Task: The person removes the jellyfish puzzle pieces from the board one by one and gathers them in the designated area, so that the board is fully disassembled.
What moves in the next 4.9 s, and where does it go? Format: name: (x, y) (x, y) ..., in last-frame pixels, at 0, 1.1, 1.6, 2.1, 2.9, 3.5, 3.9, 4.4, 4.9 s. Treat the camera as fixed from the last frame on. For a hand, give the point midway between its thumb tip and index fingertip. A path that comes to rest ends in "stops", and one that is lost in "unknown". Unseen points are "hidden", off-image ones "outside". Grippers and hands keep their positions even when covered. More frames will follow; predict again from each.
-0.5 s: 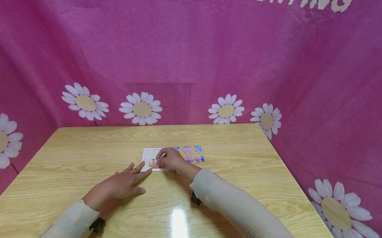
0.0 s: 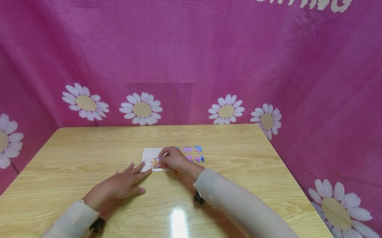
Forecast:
pink and yellow puzzle piece: (156, 163) (173, 164) (184, 167) (189, 169) stops
right hand: (162, 159) (178, 160) (191, 163) (195, 166) (195, 166) (195, 164) (186, 162) (173, 161) (169, 160)

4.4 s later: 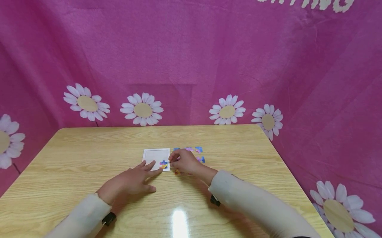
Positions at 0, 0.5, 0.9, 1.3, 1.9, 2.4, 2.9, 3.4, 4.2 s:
blue, purple and yellow corner puzzle piece: (164, 165) (164, 165) (164, 164) (163, 164) (164, 164) (167, 163) (175, 165) (184, 165) (202, 169)
right hand: (173, 162) (170, 161) (169, 158) (167, 159) (167, 159) (170, 157) (177, 158) (187, 159) (201, 162)

